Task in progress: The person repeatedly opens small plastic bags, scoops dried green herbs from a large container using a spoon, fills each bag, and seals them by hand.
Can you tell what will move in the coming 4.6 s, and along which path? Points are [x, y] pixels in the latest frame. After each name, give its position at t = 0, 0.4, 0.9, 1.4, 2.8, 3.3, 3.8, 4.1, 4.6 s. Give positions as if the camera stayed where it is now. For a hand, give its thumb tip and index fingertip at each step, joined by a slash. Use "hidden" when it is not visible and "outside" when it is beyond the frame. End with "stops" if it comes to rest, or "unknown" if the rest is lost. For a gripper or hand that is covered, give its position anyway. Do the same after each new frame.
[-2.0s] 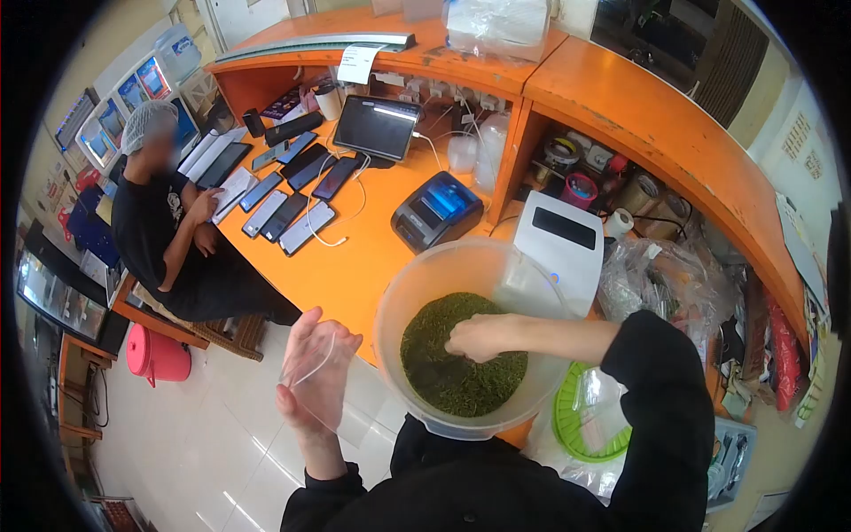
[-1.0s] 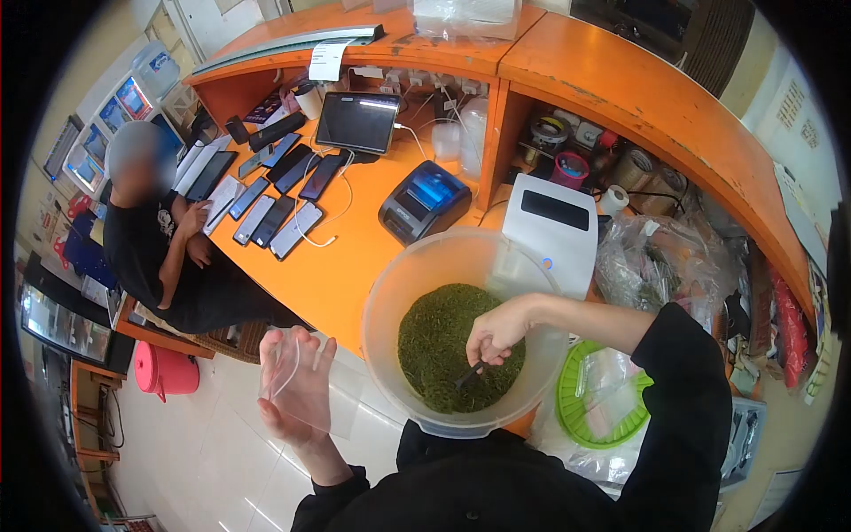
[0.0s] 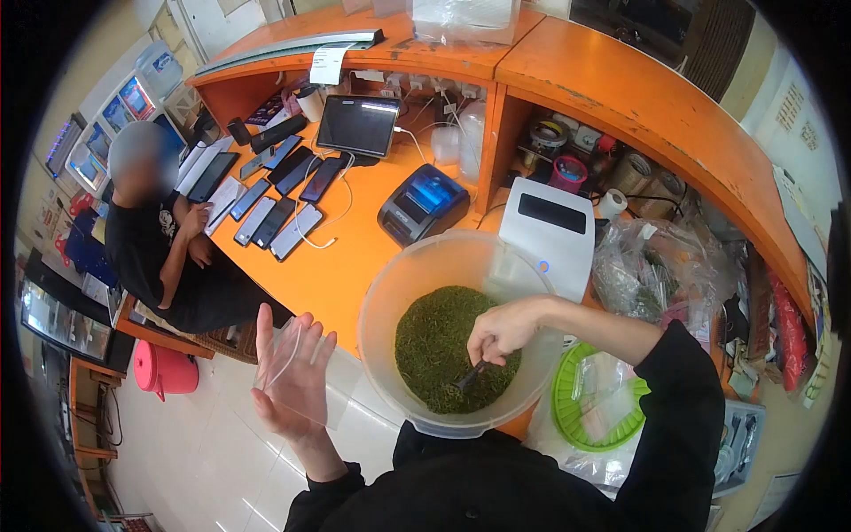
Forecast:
black spoon: [476, 368] [470, 312] [484, 289] [471, 268] hidden [450, 343] stops
small clear zip bag: [303, 374] [345, 347] [441, 318] [434, 311] [480, 389] hidden hidden hidden hidden
small clear zip bag: hidden hidden hidden hidden hidden hidden [614, 365] [558, 357] [470, 336]
left hand: [247, 393]/[266, 307] [378, 359]/[309, 289] [468, 335]/[458, 269] [454, 334]/[431, 250] [474, 366]/[490, 362] [431, 353]/[430, 290] [454, 367]/[464, 314] [511, 397]/[520, 338] [482, 377]/[474, 370]
right hand: [490, 359]/[482, 368] [491, 309]/[474, 316] [524, 297]/[508, 295] [528, 294]/[520, 286] [505, 372]/[501, 371] [697, 308]/[700, 300] [628, 362]/[631, 355] [590, 340]/[586, 328] [478, 375]/[480, 356]

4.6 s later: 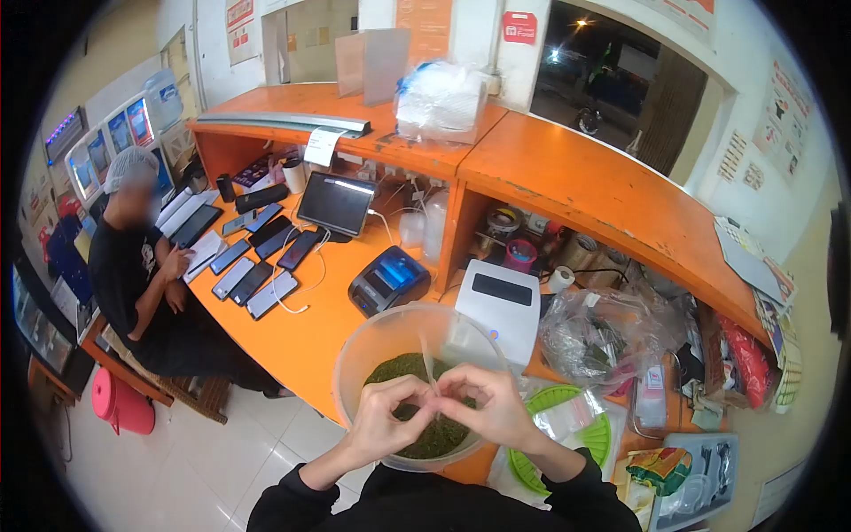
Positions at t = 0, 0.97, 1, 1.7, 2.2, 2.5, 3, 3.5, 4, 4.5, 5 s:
black spoon: [411, 403] [411, 403] [411, 403] [411, 403] [403, 406] [429, 418] [435, 417] [430, 364] [447, 340] [442, 333] [463, 340]
small clear zip bag: [429, 374] [424, 371] [421, 377] [326, 372] [302, 411] [301, 402] [286, 405] [313, 375] [410, 353] [409, 358] [370, 367]
left hand: [440, 407]/[433, 402] [445, 399]/[426, 359] [448, 401]/[426, 351] [347, 404]/[324, 340] [260, 416]/[292, 371] [261, 408]/[288, 365] [245, 411]/[270, 367] [333, 389]/[307, 349] [427, 366]/[418, 324] [424, 379]/[418, 323] [380, 388]/[390, 366]
right hand: [436, 403]/[437, 390] [447, 385]/[434, 372] [447, 387]/[432, 375] [399, 370]/[396, 364] [419, 396]/[409, 395] [445, 401]/[432, 407] [443, 402]/[438, 411] [452, 344]/[440, 352] [482, 334]/[472, 328] [483, 338]/[475, 326] [499, 336]/[483, 328]

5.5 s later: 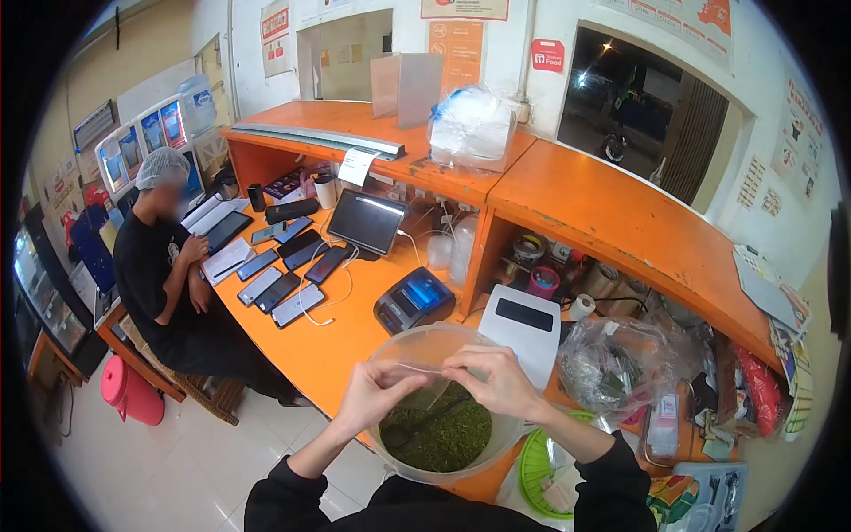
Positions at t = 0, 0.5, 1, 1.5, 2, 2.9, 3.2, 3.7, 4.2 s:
small clear zip bag: [415, 386] [431, 409] [619, 358] hidden hidden hidden hidden hidden hidden
small clear zip bag: hidden hidden hidden [577, 475] [575, 405] [436, 374] [448, 375] [447, 386] [450, 395]
left hand: [421, 380]/[427, 372] [432, 390]/[436, 387] [425, 397]/[425, 363] [438, 404]/[442, 384] [462, 430]/[469, 393] [444, 405]/[443, 405] [436, 389]/[427, 397] [430, 378]/[409, 338] [459, 427]/[451, 357]
right hand: [448, 373]/[447, 367] [450, 395]/[445, 391] [634, 359]/[638, 342] [588, 468]/[594, 459] [598, 406]/[584, 395] [455, 401]/[454, 395] [462, 390]/[467, 383] [461, 402]/[455, 386] [462, 408]/[465, 388]

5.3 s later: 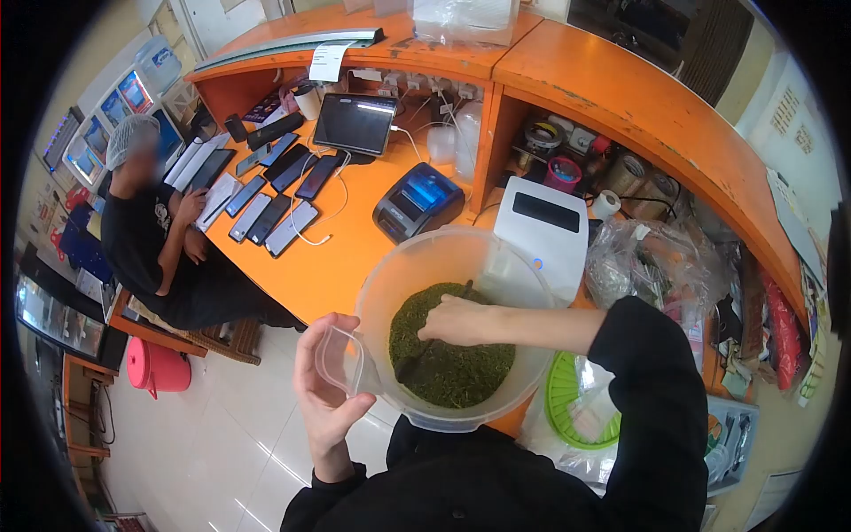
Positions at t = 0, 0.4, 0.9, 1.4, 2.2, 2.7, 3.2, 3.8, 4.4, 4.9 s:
black spoon: [427, 346] [469, 350] [470, 353] [466, 295] [468, 270] [484, 246] [457, 344] stops
small clear zip bag: [343, 362] [340, 359] [324, 362] [328, 327] [426, 312] [404, 319] [414, 325] [471, 356] hidden hidden
left hand: [375, 399]/[328, 315] [369, 395]/[323, 314] [344, 396]/[307, 314] [361, 346]/[315, 289] [432, 314]/[455, 261] [421, 334]/[419, 268] [429, 325]/[435, 309] [461, 336]/[467, 327] [429, 330]/[434, 296] [444, 333]/[449, 289]
right hand: [444, 334]/[438, 339] [475, 342]/[468, 350] [478, 345]/[474, 353] [481, 284]/[467, 290] [522, 286]/[509, 271] [544, 256]/[526, 242] [439, 300]/[438, 291] [493, 344]/[480, 336] [657, 334]/[666, 316] [636, 384]/[633, 368]

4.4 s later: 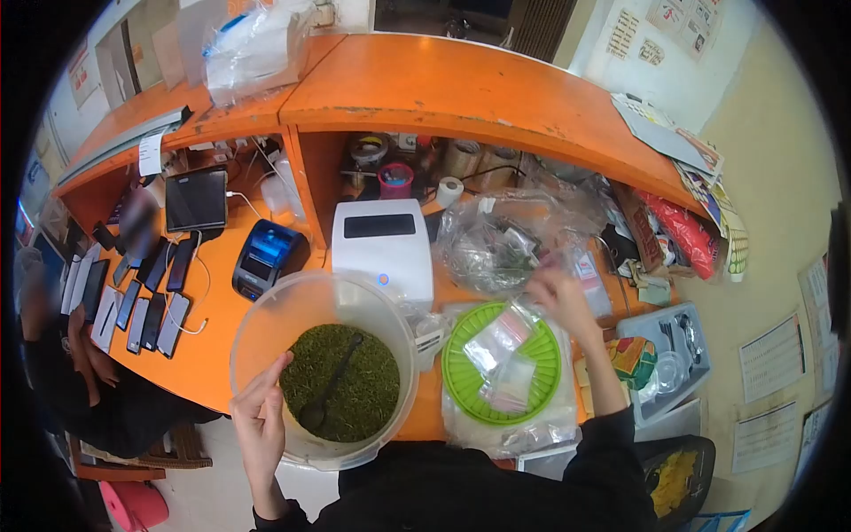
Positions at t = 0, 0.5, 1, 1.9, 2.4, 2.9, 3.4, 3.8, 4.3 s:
black spoon: [332, 383] [332, 383] hidden hidden hidden hidden [318, 396] [317, 390] [342, 384]
small clear zip bag: hidden [513, 368] [355, 373] [280, 363] [280, 383] [288, 389] [211, 435] [199, 455] [192, 452]
left hand: [281, 385]/[275, 352] [293, 384]/[281, 343] [333, 404]/[324, 372] [287, 393]/[284, 407] [275, 387]/[236, 363] [300, 406]/[261, 354] [242, 459]/[168, 401] [184, 484]/[155, 433] [181, 478]/[151, 430]
right hand: [529, 295]/[533, 275] [536, 346]/[527, 333] [415, 345]/[357, 331] [314, 369]/[308, 364] [310, 390]/[285, 362] [299, 396]/[295, 374] [326, 383]/[322, 380] [323, 378]/[324, 382] [344, 378]/[344, 383]

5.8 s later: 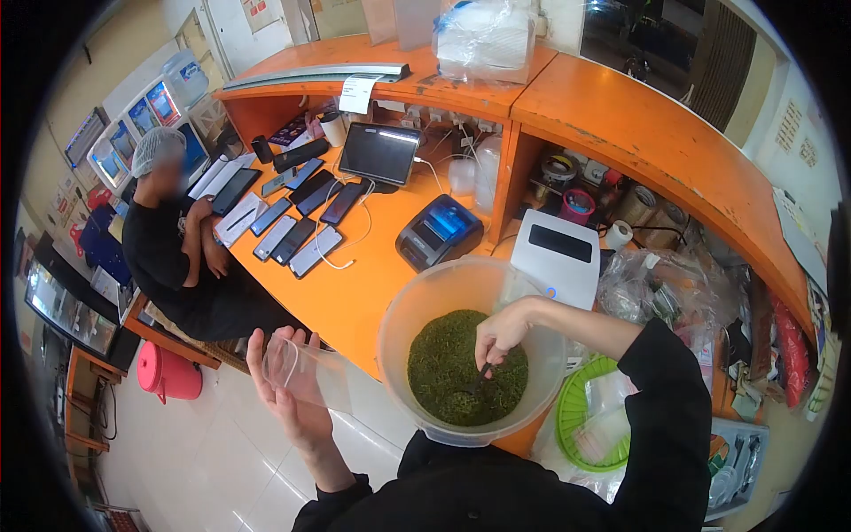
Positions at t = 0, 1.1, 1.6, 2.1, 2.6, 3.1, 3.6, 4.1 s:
black spoon: [483, 372] [494, 298] [489, 309] [468, 378] [468, 378] [468, 378] [468, 378] hidden
small clear zip bag: [303, 372] [453, 316] [448, 332] [431, 343] [451, 347] [459, 366] [485, 368] [502, 369]
left hand: [279, 392]/[255, 329] [481, 326]/[467, 269] [459, 346]/[450, 275] [448, 339]/[459, 333] [444, 328]/[454, 322] [457, 348]/[463, 343] [474, 353]/[486, 346] [492, 384]/[500, 373]
right hand: [494, 367]/[490, 379] [537, 301]/[517, 283] [542, 312]/[529, 298] [471, 320]/[471, 295] [473, 332]/[474, 324] [479, 348]/[474, 340] [512, 361]/[514, 352] [520, 384]/[520, 379]

